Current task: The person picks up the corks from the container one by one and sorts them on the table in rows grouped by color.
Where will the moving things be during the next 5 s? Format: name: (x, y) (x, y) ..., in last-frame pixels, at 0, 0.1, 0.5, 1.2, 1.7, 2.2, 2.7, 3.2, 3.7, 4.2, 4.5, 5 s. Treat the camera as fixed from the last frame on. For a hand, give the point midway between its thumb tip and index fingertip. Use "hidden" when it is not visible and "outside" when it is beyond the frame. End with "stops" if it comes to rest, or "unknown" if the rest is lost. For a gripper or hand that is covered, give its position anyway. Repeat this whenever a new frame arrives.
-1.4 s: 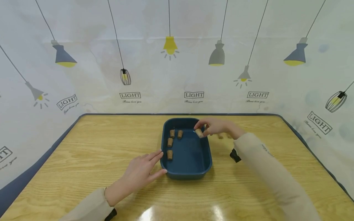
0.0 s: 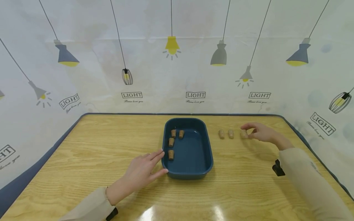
light beige cork: (244, 133) (247, 134) (253, 133) stops
right hand: (240, 131) (242, 131) (248, 131) (251, 132) (250, 132) (249, 127) (235, 121) (218, 123) (209, 123) (203, 118) (197, 112) (184, 111)

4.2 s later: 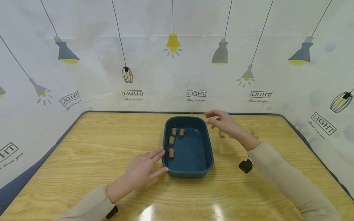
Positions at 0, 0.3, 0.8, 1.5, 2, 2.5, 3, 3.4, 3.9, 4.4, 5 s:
dark brown cork: (181, 133) (181, 133) (181, 133) (181, 133) (181, 133) (181, 132) (181, 133) (181, 133) (180, 127) (182, 125) (189, 130)
right hand: (204, 117) (198, 111) (184, 109) (178, 117) (179, 124) (183, 129) (182, 131) (181, 133) (180, 127) (182, 125) (189, 131)

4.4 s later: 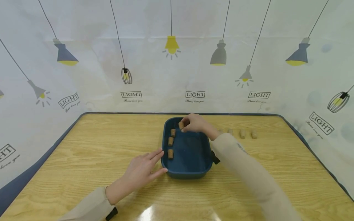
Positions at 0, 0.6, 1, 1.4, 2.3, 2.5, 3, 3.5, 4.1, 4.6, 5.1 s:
dark brown cork: (181, 126) (188, 131) (199, 131) (209, 129) (223, 139) (224, 141) (224, 146) stops
right hand: (181, 126) (188, 132) (198, 131) (208, 130) (221, 138) (222, 140) (223, 144) (222, 145) (218, 137) (205, 124) (190, 116)

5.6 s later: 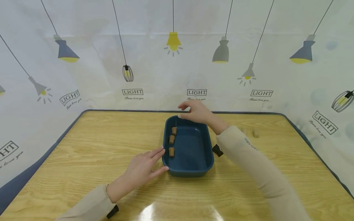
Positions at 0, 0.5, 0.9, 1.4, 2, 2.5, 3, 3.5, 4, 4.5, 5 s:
dark brown cork: (174, 130) (174, 130) (174, 130) (174, 130) (174, 131) (173, 130) (177, 123) (179, 121) (185, 123) (195, 124) (207, 124)
right hand: (179, 112) (175, 119) (175, 124) (176, 128) (176, 130) (175, 129) (178, 123) (180, 122) (185, 123) (195, 125) (207, 125)

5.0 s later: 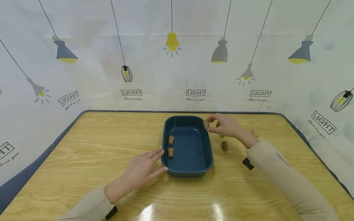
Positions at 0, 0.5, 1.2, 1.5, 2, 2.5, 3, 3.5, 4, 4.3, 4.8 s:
dark brown cork: (206, 125) (217, 128) (228, 136) (232, 139) (233, 144) stops
right hand: (206, 125) (217, 128) (228, 135) (231, 138) (232, 141) (233, 142) (232, 140) (224, 126) (207, 119) (195, 119) (181, 119)

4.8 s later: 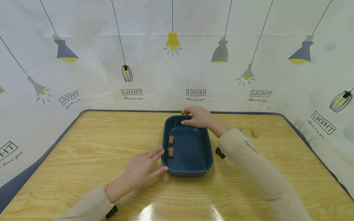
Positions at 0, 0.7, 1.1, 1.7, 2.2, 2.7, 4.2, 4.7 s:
dark brown cork: (171, 140) (171, 140) (171, 140) (170, 139) (171, 139) (171, 139) (181, 125) (189, 129)
right hand: (182, 119) (171, 125) (171, 132) (172, 136) (171, 138) (171, 138) (180, 125) (188, 129)

